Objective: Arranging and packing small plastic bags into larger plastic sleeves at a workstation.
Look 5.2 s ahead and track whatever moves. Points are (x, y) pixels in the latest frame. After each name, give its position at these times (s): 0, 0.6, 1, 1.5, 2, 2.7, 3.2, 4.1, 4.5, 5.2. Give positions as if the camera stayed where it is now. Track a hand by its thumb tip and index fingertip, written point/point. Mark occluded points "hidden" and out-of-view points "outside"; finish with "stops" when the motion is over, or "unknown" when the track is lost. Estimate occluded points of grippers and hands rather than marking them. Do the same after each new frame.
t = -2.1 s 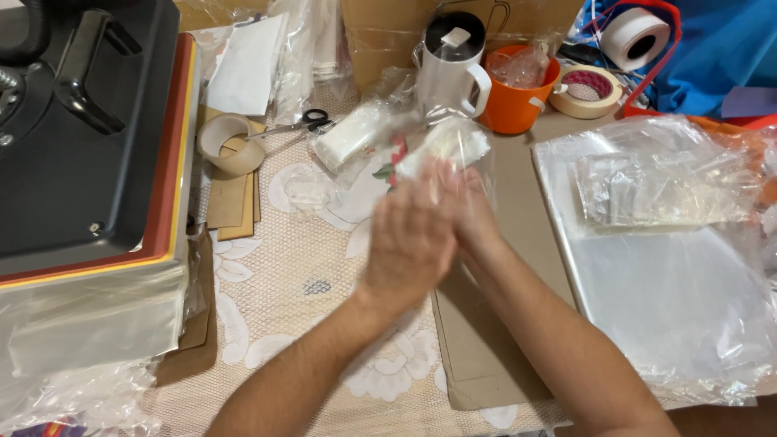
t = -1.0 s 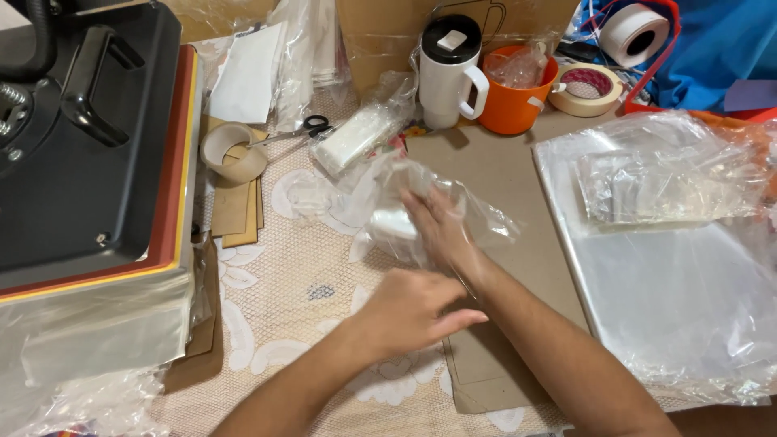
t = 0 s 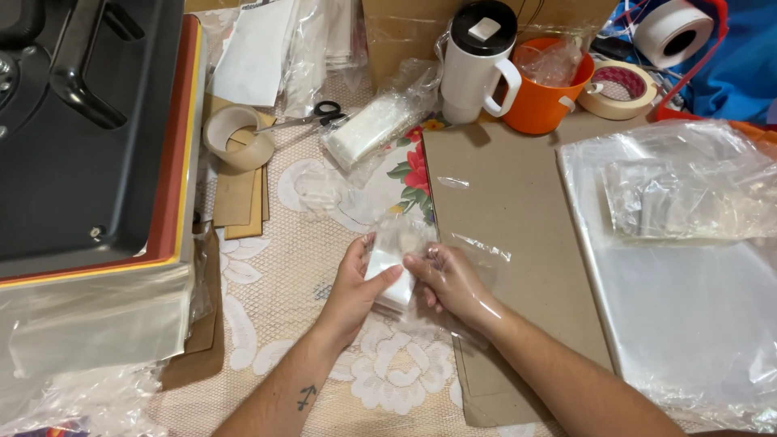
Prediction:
white stack of small plastic bags: (392, 269) (329, 235) (328, 245) (357, 245) (342, 253) (350, 262) (369, 259) (302, 243) stops
clear plastic sleeve: (425, 273) (350, 221) (325, 183) (359, 197) (352, 240) (390, 248) (377, 224) (351, 236) (342, 225) (342, 225)
clear sleeve filled with bag bundles: (690, 202) (690, 202) (690, 202) (690, 202) (690, 202) (690, 202) (690, 202) (690, 202) (690, 202) (692, 177)
left hand: (405, 269)/(386, 238) (328, 229)/(332, 202) (313, 234)/(329, 221) (336, 244)/(332, 229) (305, 221)/(333, 210) (336, 235)/(332, 223) (328, 245)/(334, 214) (307, 235)/(271, 205) (445, 239)/(430, 203) (614, 175)/(616, 176)
right hand: (405, 258)/(418, 271) (371, 220)/(408, 151) (325, 150)/(301, 115) (362, 158)/(379, 104) (363, 319)/(363, 270) (431, 226)/(446, 175) (373, 188)/(364, 134) (509, 426)/(527, 424) outside outside

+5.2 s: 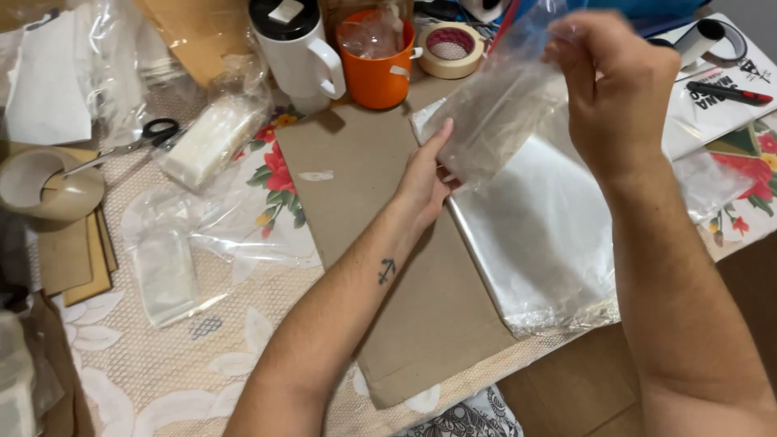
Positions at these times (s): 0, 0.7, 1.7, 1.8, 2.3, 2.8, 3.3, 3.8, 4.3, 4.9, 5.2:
clear sleeve filled with bag bundles: (504, 112) (316, 246) (319, 238) (322, 240) (320, 234) (322, 230) (319, 232) (366, 177) (436, 138) (414, 150) (414, 150)
stack of small clear zip bags: hidden hidden hidden hidden hidden (368, 212) (412, 199) (564, 144) (463, 217) (317, 247) (315, 256)
left hand: (446, 126)/(457, 125) (277, 266)/(291, 232) (316, 288)/(306, 233) (321, 291)/(310, 238) (319, 285)/(305, 235) (301, 274)/(305, 231) (296, 268)/(296, 228) (345, 208)/(329, 178) (406, 149)/(365, 131) (289, 227)/(298, 220) (284, 227)/(294, 216)
right hand: (559, 31)/(560, 39) (391, 171)/(392, 179) (348, 252)/(345, 235) (362, 257)/(353, 240) (363, 245)/(363, 226) (382, 242)/(371, 212) (421, 203)/(404, 178) (567, 154)/(556, 117) (447, 221)/(461, 205) (343, 210)/(338, 212) (371, 201)/(386, 165)

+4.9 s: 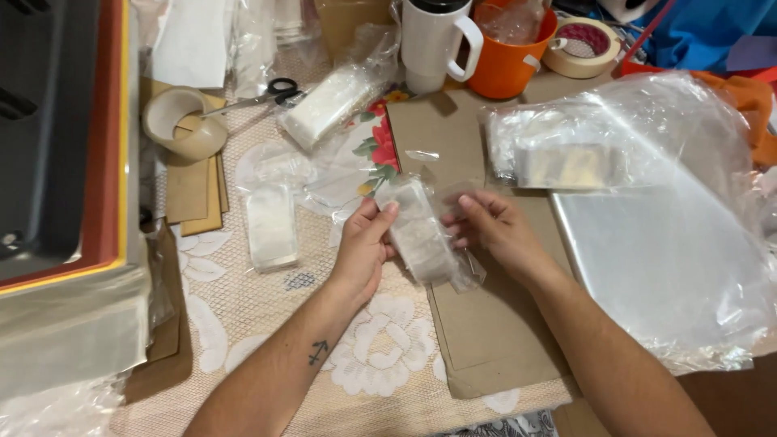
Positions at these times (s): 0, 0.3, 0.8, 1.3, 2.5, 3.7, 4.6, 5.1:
stack of small clear zip bags: (419, 231) (408, 239) (409, 221) (399, 234) (404, 229) (384, 240) (390, 247) (383, 245)
loose bunch of small shiny bags: hidden hidden hidden (449, 224) (450, 220) (450, 220) (450, 220) (442, 201)
left hand: (394, 206)/(400, 201) (385, 205)/(393, 196) (391, 206)/(403, 192) (394, 223)/(401, 204) (406, 231)/(389, 207) (401, 222)/(395, 214) (376, 234)/(419, 196) (368, 213)/(398, 205)
right hand: (458, 199)/(448, 200) (487, 195)/(515, 161) (420, 260)/(434, 260) (475, 225)/(481, 223) (412, 285)/(418, 278) (429, 285)/(420, 281) (438, 277)/(450, 279) (440, 244)/(436, 216)

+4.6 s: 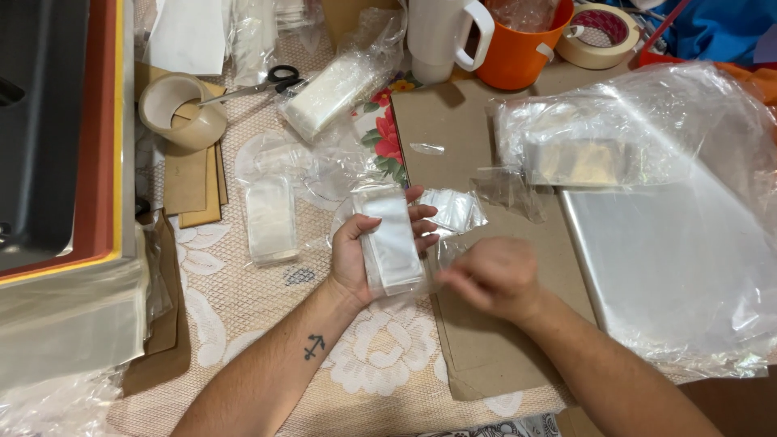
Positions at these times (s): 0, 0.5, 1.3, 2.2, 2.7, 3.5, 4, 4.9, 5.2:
stack of small clear zip bags: (390, 240) (383, 238) (380, 255) (371, 257) (413, 234) (385, 235) (383, 239) (329, 218) (356, 226)
loose bunch of small shiny bags: (452, 211) (445, 193) (445, 183) (444, 192) (435, 195) stops
left hand: (376, 226)/(421, 188) (367, 205)/(399, 196) (376, 221)/(389, 211) (377, 240)/(380, 224) (387, 263)/(392, 218) (375, 246)/(370, 201) (380, 238)/(419, 242) (352, 223)/(362, 210) (370, 227)/(387, 221)
right hand: (439, 272)/(451, 274) (442, 237)/(438, 208) (389, 256)/(396, 237) (456, 196)/(472, 172) (428, 223)/(432, 222) (399, 251)/(393, 247) (407, 250)/(389, 258) (403, 270)/(404, 252) (393, 274)/(398, 265)

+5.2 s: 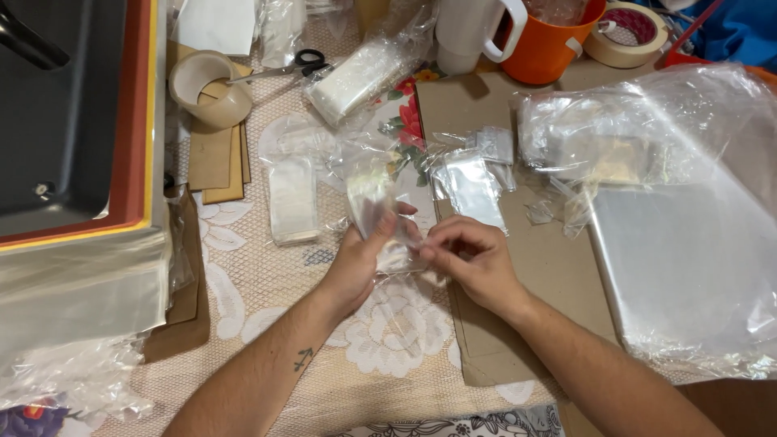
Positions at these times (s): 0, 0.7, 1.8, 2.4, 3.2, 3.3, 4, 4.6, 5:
stack of small clear zip bags: (379, 212) (375, 211) (394, 220) (360, 208) (334, 199) (340, 200) (366, 205) (383, 211) (385, 215)
small bunch of clear zip bags: (401, 310) (401, 310) (401, 310) (395, 286) (382, 267) (381, 284) (393, 297) stops
left hand: (393, 214)/(408, 210) (393, 221)/(408, 219) (438, 260)/(425, 248) (365, 196)/(389, 207) (341, 179)/(361, 184) (351, 184)/(371, 191) (376, 199)/(401, 212) (396, 218)/(412, 228) (420, 232)/(419, 226)
right hand: (415, 262)/(420, 254) (422, 271)/(423, 265) (411, 241)/(421, 229) (410, 291)/(402, 291) (409, 288)/(403, 293) (401, 307)/(401, 286) (413, 301)/(413, 294) (419, 260)/(423, 250) (409, 243)/(419, 218)

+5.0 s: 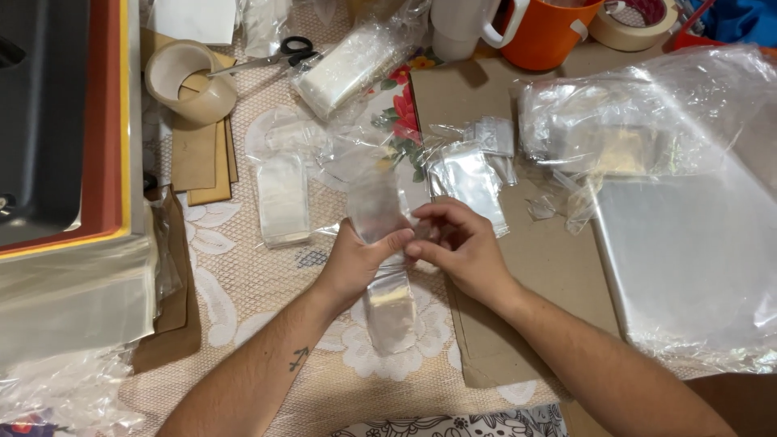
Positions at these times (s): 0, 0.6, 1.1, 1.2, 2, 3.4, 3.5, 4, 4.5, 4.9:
stack of small clear zip bags: (380, 215) (380, 215) (373, 204) (370, 202) (358, 196) (367, 195) (368, 194) (364, 197) (366, 184) (369, 196)
orange cloth: hidden hidden hidden hidden hidden outside outside (654, 172) (470, 269) (451, 279)
left hand: (417, 233)/(416, 225) (416, 234)/(412, 241) (390, 211)/(395, 223) (387, 207)/(396, 221) (366, 196)/(394, 214) (384, 211)/(396, 227) (383, 207)/(398, 225) (378, 202)/(401, 225) (377, 201)/(399, 225) (342, 191)/(388, 198)
right hand: (406, 244)/(416, 217) (451, 205)/(444, 199) (425, 230)/(424, 237) (421, 250)/(425, 258) (402, 280)/(402, 247) outside outside (539, 75)/(548, 65) (378, 323)/(393, 302) (426, 287)/(431, 274)

